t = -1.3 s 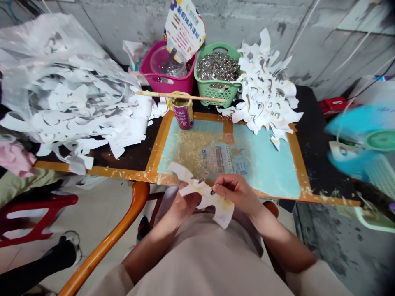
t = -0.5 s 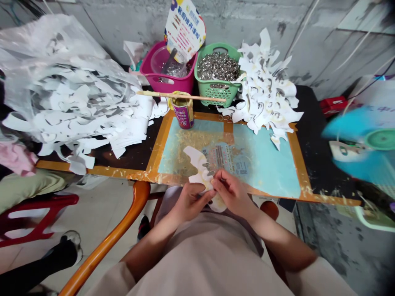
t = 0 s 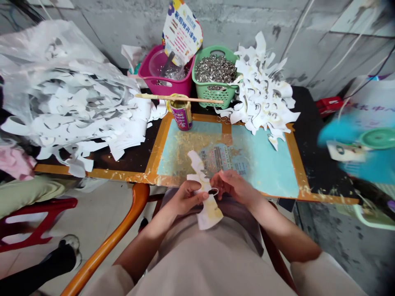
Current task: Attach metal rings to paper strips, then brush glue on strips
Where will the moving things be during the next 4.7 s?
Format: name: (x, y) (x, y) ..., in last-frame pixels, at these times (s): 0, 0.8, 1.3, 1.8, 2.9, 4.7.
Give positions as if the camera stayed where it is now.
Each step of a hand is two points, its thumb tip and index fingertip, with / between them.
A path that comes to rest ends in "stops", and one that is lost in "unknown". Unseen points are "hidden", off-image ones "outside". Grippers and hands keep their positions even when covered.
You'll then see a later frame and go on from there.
white notched paper strip: (204, 191) (206, 194) (203, 182) (179, 168) (191, 167) (182, 165)
small metal ring: (213, 192) (212, 187) (208, 175) hidden hidden hidden
left hand: (210, 196)/(199, 205) (208, 189)/(200, 198) (208, 193)/(202, 176) (189, 173)/(179, 162) (199, 171)/(191, 159) (183, 168)/(179, 159)
right hand: (216, 176)/(214, 190) (213, 178)/(212, 186) (217, 195)/(211, 171) (210, 119)/(202, 115) (216, 152)/(214, 147) unknown

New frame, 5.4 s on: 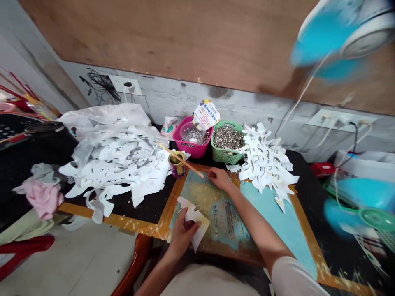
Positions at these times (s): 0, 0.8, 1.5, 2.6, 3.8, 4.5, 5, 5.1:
white notched paper strip: (195, 217) (204, 220) (206, 222) (230, 232) (233, 234) (234, 234) stops
small metal ring: (208, 176) (215, 218) (214, 223) (231, 222) (235, 226) (235, 224) hidden hidden
left hand: (201, 220)/(193, 208) (212, 225)/(203, 215) (216, 228)/(205, 217) (231, 228)/(238, 215) (232, 230)/(234, 232) (230, 230)/(235, 232) stops
right hand: (209, 179)/(206, 176) (216, 218)/(214, 217) (218, 225)/(216, 223) (236, 227)/(234, 231) (242, 234)/(241, 236) (242, 230)/(239, 233) (251, 233)/(243, 229) (249, 237)/(243, 228)

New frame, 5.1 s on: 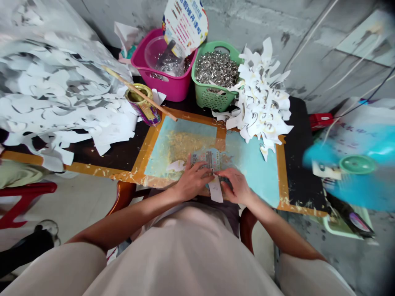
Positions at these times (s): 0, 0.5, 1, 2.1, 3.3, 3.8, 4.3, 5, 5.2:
white notched paper strip: (212, 179) (208, 181) (212, 183) (212, 184) (212, 188) (210, 182) (212, 179) (208, 177) (212, 191)
left hand: (207, 178)/(215, 178) (211, 172)/(211, 173) (208, 177)/(214, 177) (206, 177)/(214, 175) (204, 176)/(211, 175) (203, 178)/(207, 181) (201, 186)/(209, 182) (199, 173)/(198, 155) (211, 177)/(210, 182)
right hand: (224, 182)/(218, 175) (220, 183)/(217, 172) (219, 186)/(212, 180) (218, 186)/(209, 179) (210, 181)/(213, 177) (216, 179)/(214, 179) (222, 168)/(226, 161) (215, 176)/(221, 150) (219, 182)/(220, 161)

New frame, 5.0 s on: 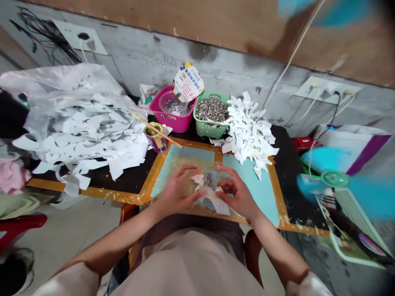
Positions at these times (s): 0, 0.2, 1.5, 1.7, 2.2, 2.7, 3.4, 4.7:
white notched paper strip: (210, 193) (213, 204) (216, 189) (210, 176) (214, 181) (213, 176) (212, 189) (211, 178)
small metal ring: hidden (212, 185) (209, 179) (198, 174) (203, 181) hidden hidden hidden
left hand: (202, 190)/(201, 174) (212, 193)/(212, 198) (214, 189)/(202, 202) (204, 178)/(198, 191) (207, 188)/(205, 188) (205, 176)/(196, 192) (204, 172)/(195, 187) (208, 167)/(199, 182)
right hand: (216, 192)/(219, 170) (219, 195)/(219, 178) (233, 174)/(210, 187) (236, 177)/(209, 185) (213, 170)/(209, 177) (209, 180)/(209, 189) (235, 190)/(209, 177) unknown

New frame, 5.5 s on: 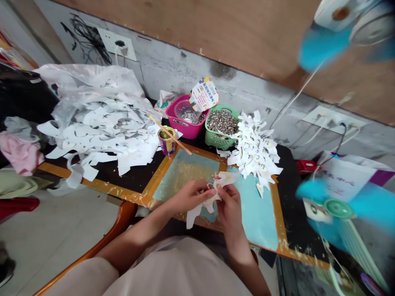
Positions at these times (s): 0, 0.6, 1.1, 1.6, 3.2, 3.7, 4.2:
white notched paper strip: (211, 196) (205, 199) (211, 197) (211, 201) (215, 203) (214, 217) (211, 214)
small metal ring: hidden hidden (202, 198) (203, 203) (214, 192) hidden hidden
left hand: (215, 190)/(209, 198) (211, 186)/(205, 198) (203, 186)/(204, 196) (210, 181)/(205, 191) (217, 198)/(209, 208) (207, 209)/(197, 207) (199, 208)/(203, 192)

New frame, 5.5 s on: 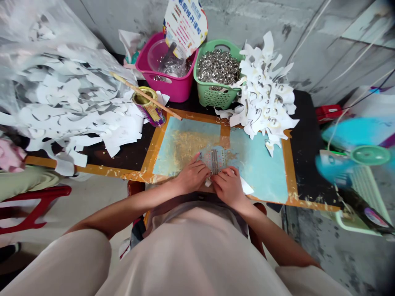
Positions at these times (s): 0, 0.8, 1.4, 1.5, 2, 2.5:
left hand: (207, 175)/(208, 176) (209, 172)/(208, 175) (210, 176)/(209, 177) (210, 174)/(209, 177) (205, 179)/(207, 181) (199, 190)/(207, 182)
right hand: (212, 180)/(212, 181) (211, 179)/(213, 181) (215, 175)/(214, 178) (214, 176)/(214, 176) (215, 179)/(213, 180) (219, 184)/(215, 181)

